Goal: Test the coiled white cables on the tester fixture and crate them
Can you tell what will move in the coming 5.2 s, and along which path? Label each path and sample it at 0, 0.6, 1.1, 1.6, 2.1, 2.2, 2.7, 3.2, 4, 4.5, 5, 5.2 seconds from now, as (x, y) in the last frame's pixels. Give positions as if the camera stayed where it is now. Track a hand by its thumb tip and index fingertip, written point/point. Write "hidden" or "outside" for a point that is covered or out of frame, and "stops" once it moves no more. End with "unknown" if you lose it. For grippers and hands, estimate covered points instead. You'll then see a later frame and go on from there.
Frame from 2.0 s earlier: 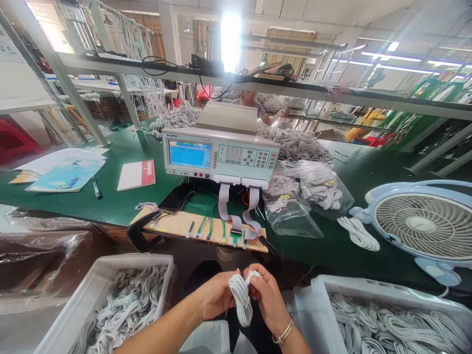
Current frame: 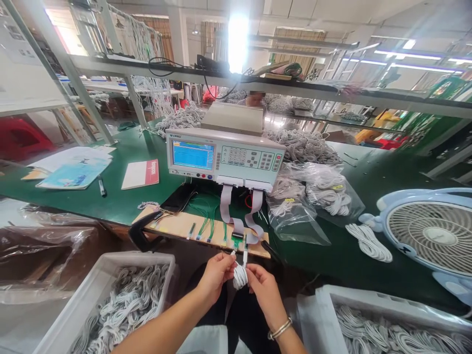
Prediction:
coiled white cable: hidden hidden hidden hidden hidden hidden (403, 347) (270, 297) (242, 301) (251, 289) (242, 286) (239, 286)
left hand: (235, 255)/(232, 263) (236, 254)/(238, 259) (233, 244)/(243, 254) (231, 250)/(241, 253) unknown
right hand: (245, 269)/(242, 268) (246, 266)/(243, 265) (245, 251)/(238, 256) (245, 252)/(237, 260) (340, 305)/(333, 301) (353, 322)/(353, 318) (422, 347)/outside (274, 311)/(265, 292) (248, 286)/(244, 278) (247, 260)/(244, 258) (244, 267)/(245, 261) (247, 269)/(249, 261)

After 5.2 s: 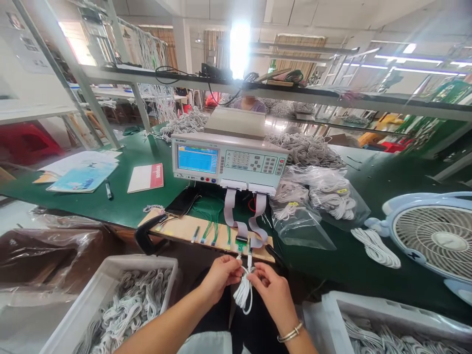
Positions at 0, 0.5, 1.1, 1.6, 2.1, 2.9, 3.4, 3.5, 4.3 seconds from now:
coiled white cable: hidden hidden hidden hidden (367, 334) (256, 290) (252, 284) (251, 283) (245, 281)
right hand: (251, 274)/(253, 265) (258, 261)/(255, 267) (248, 256)/(244, 266) (337, 314)/(337, 319) (382, 352)/(376, 334) (259, 274)/(253, 278) (251, 262)/(247, 263) (253, 260)/(247, 262) (252, 260)/(249, 269)

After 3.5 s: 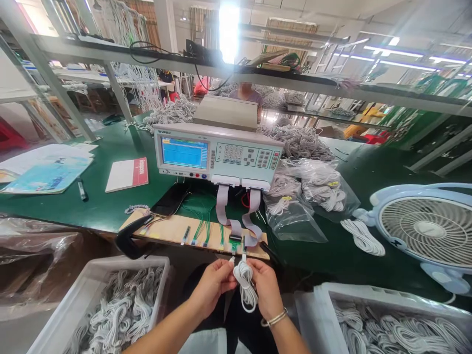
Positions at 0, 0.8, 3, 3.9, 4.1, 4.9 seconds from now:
coiled white cable: hidden hidden (395, 334) (234, 301) (235, 294) (244, 283)
coiled white cable: hidden hidden hidden hidden (282, 326) (259, 306)
left hand: (233, 262)/(234, 269) (232, 253)/(241, 263) outside/(271, 338) (237, 283)/(240, 285) (239, 285)/(241, 286) (234, 269)/(244, 270)
right hand: (248, 260)/(241, 261) (247, 260)/(244, 268) (397, 351)/(386, 316) (240, 293)/(240, 298) (243, 296)/(242, 298) (249, 267)/(244, 267)

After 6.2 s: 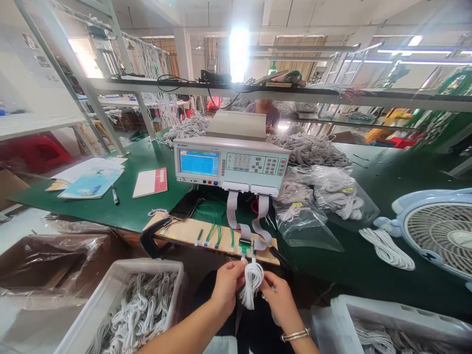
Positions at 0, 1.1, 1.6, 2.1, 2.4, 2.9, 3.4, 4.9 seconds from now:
coiled white cable: (251, 282) (238, 293) hidden hidden hidden hidden hidden hidden
coiled white cable: hidden (251, 302) (236, 311) (245, 287) (255, 294) (253, 287) (252, 285) (230, 310)
left hand: (246, 260)/(245, 266) (242, 269)/(249, 264) (234, 313)/(238, 305) (252, 300)/(247, 277) (253, 287)/(253, 270) (243, 264)/(243, 272) (245, 261)/(243, 270) (238, 323)/(240, 299)
right hand: (257, 275)/(252, 273) (244, 276)/(241, 287) (243, 265)/(236, 271) (253, 277)/(250, 275) (255, 275)/(252, 271) (253, 266)/(250, 264) (256, 270)/(255, 266) (252, 306)/(249, 309)

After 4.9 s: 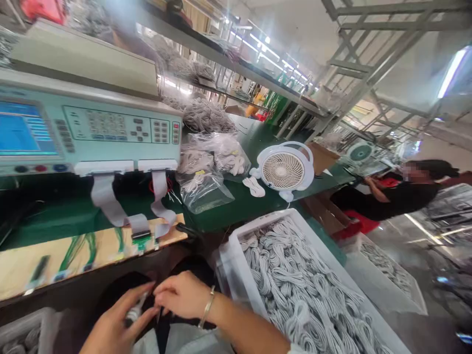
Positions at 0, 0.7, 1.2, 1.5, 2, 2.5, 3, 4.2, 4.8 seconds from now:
coiled white cable: hidden hidden (251, 241) (172, 288) (142, 300) (165, 280) (157, 269) (151, 268) (125, 303)
coiled white cable: hidden hidden (272, 271) (203, 302) (184, 309) (181, 301) (173, 290) (168, 268) (155, 302)
right hand: (161, 290)/(158, 296) (274, 243)/(271, 237) (261, 239)/(262, 233) (180, 293)/(178, 285) (159, 272)/(159, 280) (163, 258)/(160, 263) (156, 250)/(155, 254) (149, 245)/(146, 252) (133, 285)/(136, 293)

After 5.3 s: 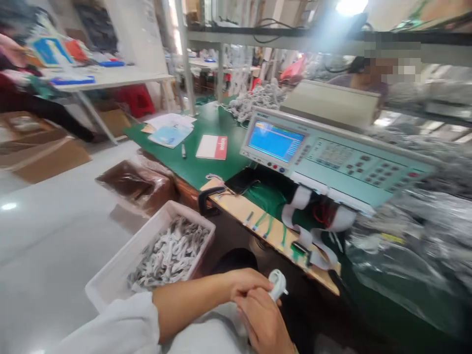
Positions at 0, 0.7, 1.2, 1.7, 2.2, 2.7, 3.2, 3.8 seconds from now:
coiled white cable: (277, 285) (284, 307) (285, 319) (285, 331) (312, 327) (308, 322) (312, 322) (306, 311)
right hand: (247, 312)/(236, 303) (294, 328)/(291, 315) unknown

